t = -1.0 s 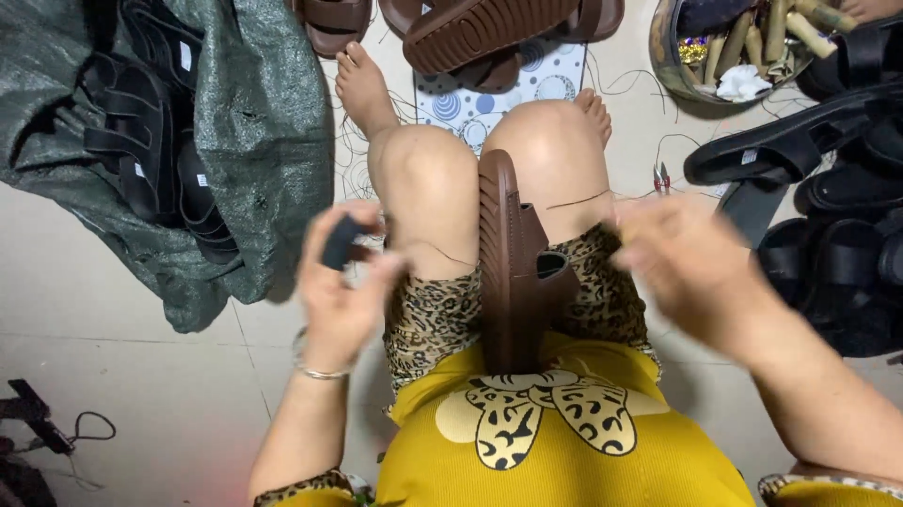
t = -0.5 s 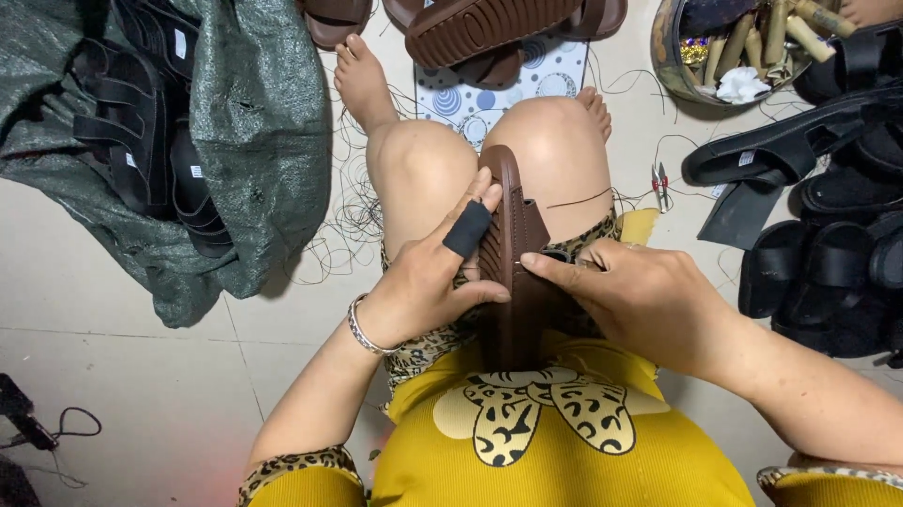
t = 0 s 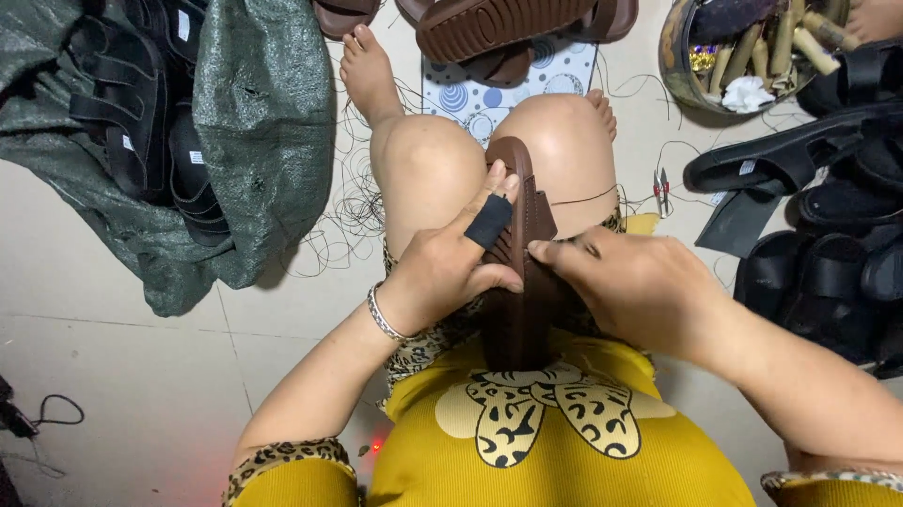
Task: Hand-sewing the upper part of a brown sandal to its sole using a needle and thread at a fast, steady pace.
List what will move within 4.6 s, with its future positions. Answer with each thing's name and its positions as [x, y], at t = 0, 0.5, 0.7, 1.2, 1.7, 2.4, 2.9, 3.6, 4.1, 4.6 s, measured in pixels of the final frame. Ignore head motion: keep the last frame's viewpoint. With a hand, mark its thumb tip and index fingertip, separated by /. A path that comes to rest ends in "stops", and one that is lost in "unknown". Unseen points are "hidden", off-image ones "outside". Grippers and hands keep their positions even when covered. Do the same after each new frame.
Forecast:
brown sandal: [521, 255] [524, 266] [521, 274] [519, 262] [519, 262] [519, 262] [519, 262] [519, 262] [521, 260] [515, 254]
sewing awl with needle: [570, 249] [561, 261] [555, 268] [572, 265] [607, 275] [602, 229] [627, 215] [595, 223] [577, 256] [576, 249]
dark sewing thread: [584, 199] [483, 263] [505, 261] [458, 236] [449, 250] [428, 237] [569, 225] [544, 184] [598, 221] [598, 221]
left hand: [520, 289]/[512, 182] [470, 296]/[487, 271] [516, 268]/[498, 279] [451, 247]/[453, 220] [402, 229]/[392, 197] [352, 196]/[354, 191] [474, 277]/[466, 272] [444, 357]/[424, 366] [499, 290]/[494, 177] [511, 281]/[498, 168]
right hand: [577, 277]/[546, 243] [555, 273]/[557, 230] [555, 276]/[555, 253] [606, 322]/[610, 340] [564, 293]/[564, 289] [606, 208]/[618, 223] [619, 219]/[617, 178] [616, 184]/[625, 219] [579, 281]/[545, 253] [584, 276]/[539, 233]

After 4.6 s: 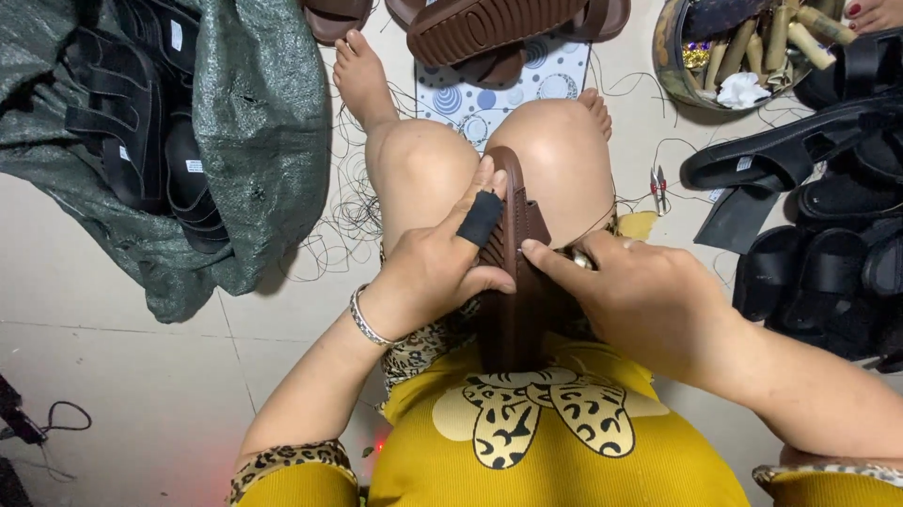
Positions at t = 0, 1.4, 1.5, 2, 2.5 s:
brown sandal: [515, 261] [522, 257] [528, 262] [498, 281] [502, 300]
sewing awl with needle: [576, 256] [605, 236] [591, 255] [549, 226] [527, 243]
dark sewing thread: [595, 225] [448, 235] [466, 242] [438, 261] [439, 262]
left hand: [512, 287]/[497, 176] [518, 283]/[515, 304] [514, 284]/[507, 309] [514, 299]/[508, 312] [361, 289]/[362, 238]
right hand: [584, 283]/[539, 241] [570, 256]/[573, 256] [566, 266]/[564, 264] [535, 244]/[518, 254] [516, 236]/[513, 230]

